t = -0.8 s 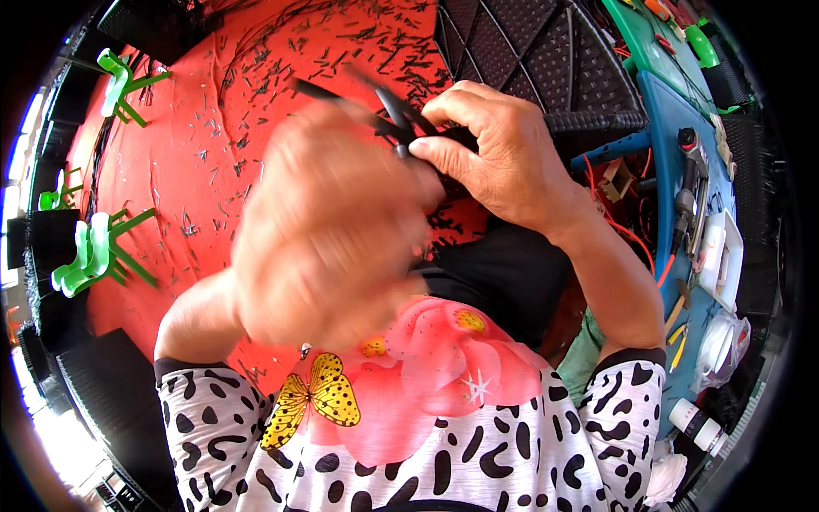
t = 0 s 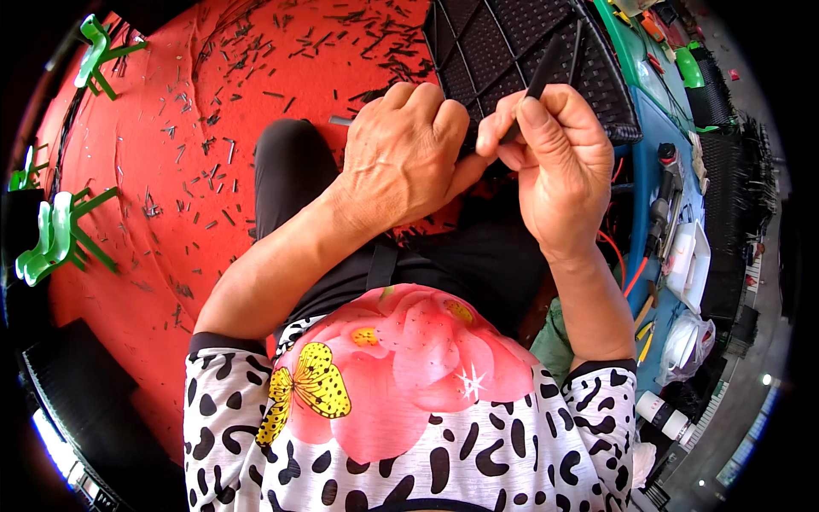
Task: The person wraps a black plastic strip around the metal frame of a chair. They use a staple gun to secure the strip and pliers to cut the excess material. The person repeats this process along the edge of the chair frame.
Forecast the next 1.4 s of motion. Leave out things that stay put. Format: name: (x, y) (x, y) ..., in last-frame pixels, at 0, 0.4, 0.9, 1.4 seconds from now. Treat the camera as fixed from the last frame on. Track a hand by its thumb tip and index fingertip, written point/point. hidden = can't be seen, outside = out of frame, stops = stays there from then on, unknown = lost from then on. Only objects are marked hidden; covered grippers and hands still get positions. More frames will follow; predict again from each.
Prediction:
black plastic strip: (527, 96) (537, 76) (454, 79) (421, 94)
left hand: (478, 151)/(444, 134) (476, 157)/(428, 137) (453, 157)/(447, 129) (444, 157)/(465, 122)
right hand: (525, 100)/(513, 119) (539, 90)/(537, 124) (432, 48)/(453, 64) (409, 87)/(423, 92)

